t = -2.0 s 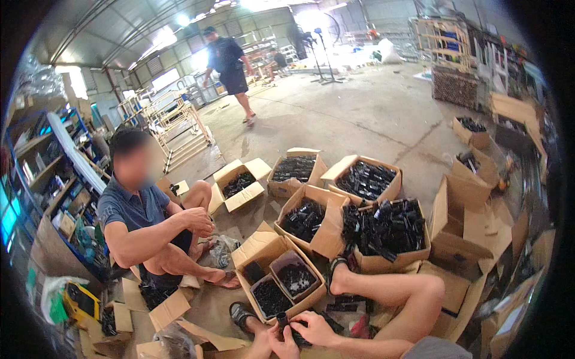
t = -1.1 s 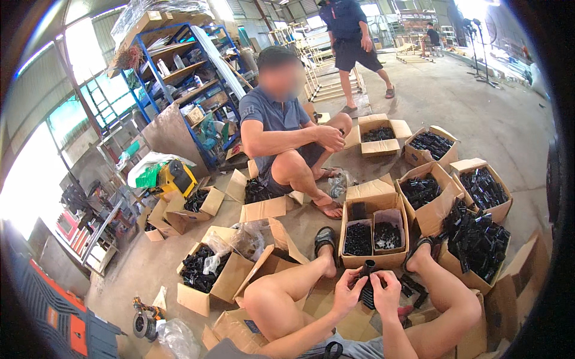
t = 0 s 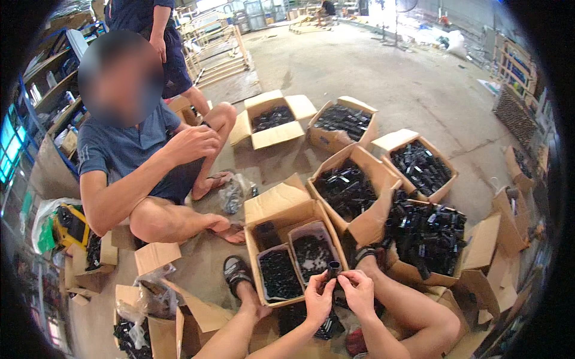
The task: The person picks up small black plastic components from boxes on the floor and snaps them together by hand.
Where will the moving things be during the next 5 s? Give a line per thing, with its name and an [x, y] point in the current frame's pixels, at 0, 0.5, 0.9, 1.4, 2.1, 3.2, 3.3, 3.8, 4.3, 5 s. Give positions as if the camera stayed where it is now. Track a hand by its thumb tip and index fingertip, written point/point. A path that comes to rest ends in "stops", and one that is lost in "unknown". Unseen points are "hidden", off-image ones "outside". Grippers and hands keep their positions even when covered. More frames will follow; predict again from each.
black multi-way pipe joint: [332, 272] [319, 276] [341, 271] [402, 293] [380, 294] [362, 307] [361, 314] [354, 321] [346, 313] [298, 321]
left hand: [333, 280]/[328, 273] [322, 278]/[318, 272] [347, 281]/[341, 275] [397, 300]/[392, 295] [382, 300]/[376, 296] [366, 311]/[360, 308] [369, 317]/[357, 308] [357, 336]/[358, 331] [347, 334]/[345, 326] [279, 335]/[280, 323]
right hand: [341, 278]/[341, 277] [330, 278]/[331, 273] [351, 278]/[351, 276] [410, 298]/[409, 295] [389, 296]/[387, 295] [372, 312]/[368, 306] [370, 311]/[367, 306] [364, 320]/[364, 310] [361, 319]/[365, 299] [323, 270]/[323, 268]

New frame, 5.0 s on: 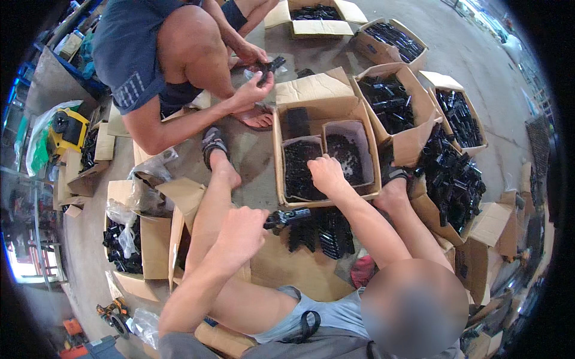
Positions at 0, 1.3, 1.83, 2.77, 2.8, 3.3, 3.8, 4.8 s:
black multi-way pipe joint: [284, 218] [289, 218] [288, 218] [294, 208] [294, 208] [299, 213] [295, 207] [293, 204]
left hand: [262, 232]/[265, 218] [281, 229]/[280, 220] [281, 227]/[279, 219] [288, 221]/[287, 207] [288, 221]/[287, 206] [296, 223]/[298, 204] [290, 220]/[299, 213] [292, 221]/[304, 217]
right hand: [314, 172]/[315, 170] [296, 223]/[296, 217] [294, 223]/[295, 218] [298, 218]/[301, 214] [298, 218]/[301, 214] [305, 220]/[307, 214] [343, 168]/[344, 168] [343, 176]/[345, 174]

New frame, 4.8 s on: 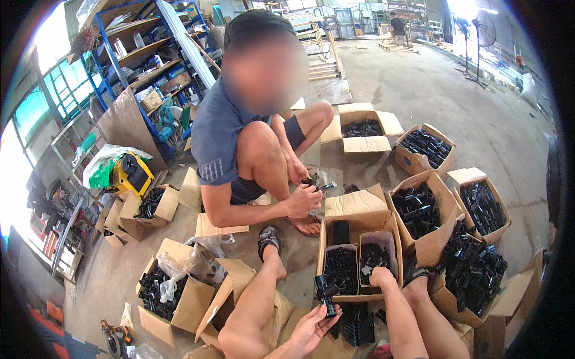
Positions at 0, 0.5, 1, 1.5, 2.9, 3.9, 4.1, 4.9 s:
right hand: [374, 278]/[376, 276] [366, 271]/[368, 268] [332, 301]/[334, 299] [331, 302]/[333, 300] [330, 304]/[332, 299] [333, 304]/[335, 297] [332, 304]/[332, 300] [331, 303]/[334, 302]

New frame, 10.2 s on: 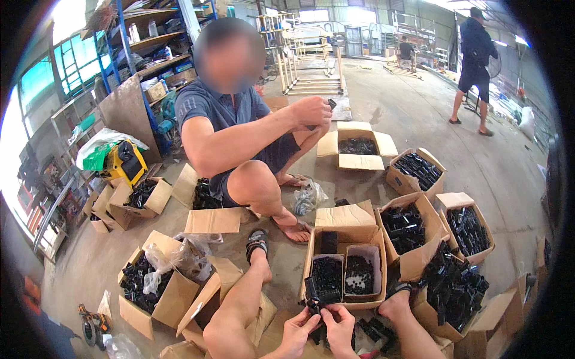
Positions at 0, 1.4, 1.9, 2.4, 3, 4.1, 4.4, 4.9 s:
black multi-way pipe joint: [316, 300] [331, 313] [342, 329] [363, 319] hidden hidden hidden hidden
long black joint half piece: hidden hidden hidden hidden hidden hidden [347, 323] [348, 338]
left hand: [317, 316]/[318, 306] [329, 331]/[331, 321] [339, 345]/[341, 338] [359, 333]/[360, 327] [391, 243]/[380, 239] [306, 342]/[313, 328] [306, 345]/[307, 336] [297, 348]/[299, 342]
right hand: [323, 310]/[324, 309] [335, 320]/[338, 318] [347, 342]/[347, 340] [367, 333]/[363, 332] [340, 340]/[336, 340] [327, 321]/[343, 314] [343, 325]/[353, 319] [345, 336]/[348, 330]

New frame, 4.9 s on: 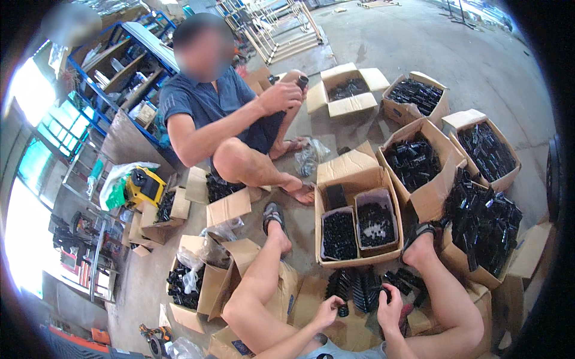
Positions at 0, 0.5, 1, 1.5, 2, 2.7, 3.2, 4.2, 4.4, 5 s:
black joint half piece: [342, 309] [362, 306] [362, 306] [340, 308] [329, 291] [325, 284] [326, 284] [344, 282] [349, 283] [342, 281]
long black joint half piece: [386, 294] [372, 302] [366, 302] [341, 298] [324, 284] [318, 280] [324, 277] [345, 276] [350, 277] [343, 274]
left hand: [342, 309]/[344, 303] [365, 302]/[371, 298] [362, 308]/[369, 306] [343, 314]/[349, 302] [332, 294]/[334, 286] [328, 288]/[329, 279] [330, 293]/[330, 282] [343, 288]/[347, 283] [342, 283]/[347, 280] [337, 282]/[339, 278]
right hand: [383, 291]/[386, 285] [372, 299]/[372, 296] [368, 302]/[373, 299] [341, 305]/[348, 298] [359, 223]/[361, 220] [360, 248]/[361, 242] [333, 285]/[336, 282] [348, 280]/[348, 279] [351, 279]/[351, 277] [393, 236]/[394, 232]

